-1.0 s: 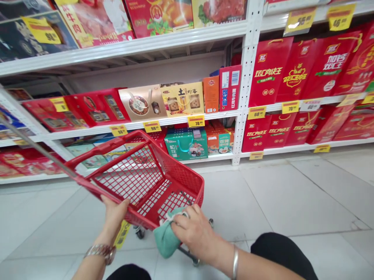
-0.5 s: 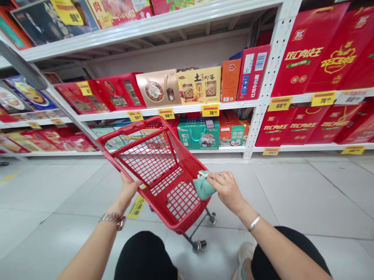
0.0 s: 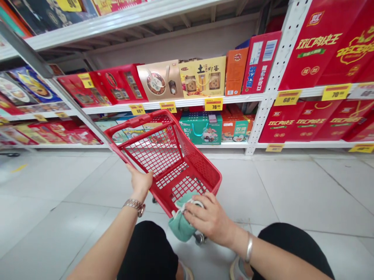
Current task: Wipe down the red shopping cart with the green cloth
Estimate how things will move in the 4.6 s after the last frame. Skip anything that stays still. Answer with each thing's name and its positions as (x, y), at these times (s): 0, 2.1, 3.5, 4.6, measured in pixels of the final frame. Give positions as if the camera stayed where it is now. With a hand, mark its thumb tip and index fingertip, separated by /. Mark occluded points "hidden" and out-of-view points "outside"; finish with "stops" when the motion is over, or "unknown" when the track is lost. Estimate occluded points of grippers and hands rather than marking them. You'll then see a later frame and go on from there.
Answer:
red shopping cart: (165, 167) (170, 173) (197, 160) (180, 174)
green cloth: (183, 218) (201, 198) (193, 196) (228, 152)
left hand: (151, 171)/(126, 164) (152, 166)/(141, 149) (164, 174)/(155, 163) (145, 170)/(144, 172)
right hand: (189, 212)/(185, 211) (209, 195)/(201, 196) (199, 195)/(193, 195) (236, 155)/(226, 152)

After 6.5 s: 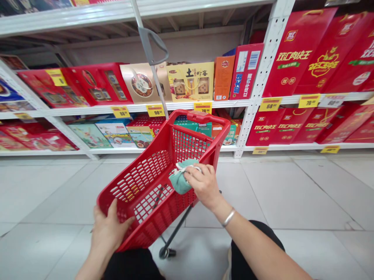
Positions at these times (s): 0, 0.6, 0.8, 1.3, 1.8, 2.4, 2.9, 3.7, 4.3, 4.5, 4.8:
red shopping cart: (165, 180) (163, 180) (165, 180) (169, 172) (166, 173) (164, 174) (163, 177) (158, 181) (142, 193) (139, 193) (145, 192)
green cloth: (183, 177) (213, 134) (219, 128) (131, 245) (179, 197) (158, 202) (174, 179) (194, 153) (161, 204) (167, 215) (167, 235)
left hand: (128, 213)/(114, 200) (124, 210)/(116, 198) (123, 208)/(114, 198) (127, 207)/(118, 195) (127, 208)/(117, 195) (128, 207)/(121, 196) (122, 207)/(118, 196) (106, 197)/(105, 189) (130, 198)/(135, 195) (119, 205)/(125, 201) (113, 201)/(118, 204)
right hand: (184, 177)/(182, 176) (222, 133)/(214, 132) (229, 128)/(219, 125) (138, 246)/(136, 246) (183, 199)/(178, 202) (163, 201)/(159, 200) (177, 176)/(175, 176) (203, 149)/(197, 152) (167, 194)/(167, 199) (174, 209)/(170, 206) (183, 221)/(171, 220)

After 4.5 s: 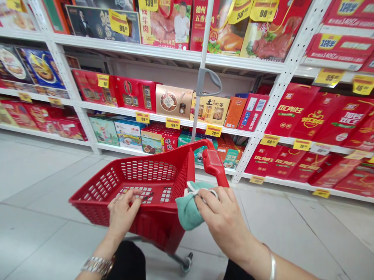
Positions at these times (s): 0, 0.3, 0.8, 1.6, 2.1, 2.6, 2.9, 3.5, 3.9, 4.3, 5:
red shopping cart: (153, 191) (157, 192) (166, 180) (167, 189) (164, 191) (159, 189) (158, 189) (157, 185) (155, 175) (156, 183) (148, 175)
green cloth: (193, 206) (199, 216) (167, 241) (218, 191) (225, 195) (179, 214) (205, 181) (218, 174) (173, 201) (203, 169) (185, 189)
left hand: (137, 197)/(140, 196) (131, 193)/(132, 197) (157, 195)/(164, 200) (137, 191)/(137, 207) (128, 189)/(128, 206) (127, 191)/(125, 208) (131, 191)/(131, 205) (125, 184)/(115, 203) (126, 185)/(110, 201) (126, 178)/(120, 187) (119, 205)/(112, 209)
right hand: (200, 202)/(195, 200) (213, 206)/(200, 207) (184, 238)/(173, 229) (230, 192)/(217, 185) (237, 197)/(223, 191) (194, 212)/(182, 207) (218, 182)/(204, 175) (227, 178)/(219, 169) (181, 203)/(174, 203) (211, 170)/(203, 165) (192, 189)/(186, 189)

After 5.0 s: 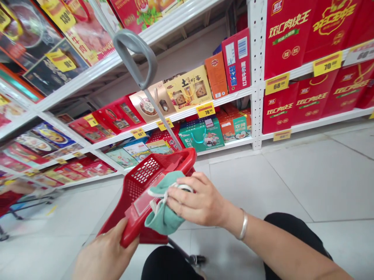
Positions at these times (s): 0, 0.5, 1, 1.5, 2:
red shopping cart: (149, 191) (148, 199) (158, 189) (162, 180) hidden
green cloth: (165, 204) (179, 186) (216, 151) (168, 215) (170, 216)
left hand: (129, 230)/(129, 233) (105, 255)/(110, 243) (97, 236)/(103, 226) (103, 200)/(105, 201) unknown
right hand: (174, 200)/(168, 202) (187, 184)/(177, 180) (228, 154)/(214, 148) (174, 205)/(168, 205) (175, 210)/(170, 213)

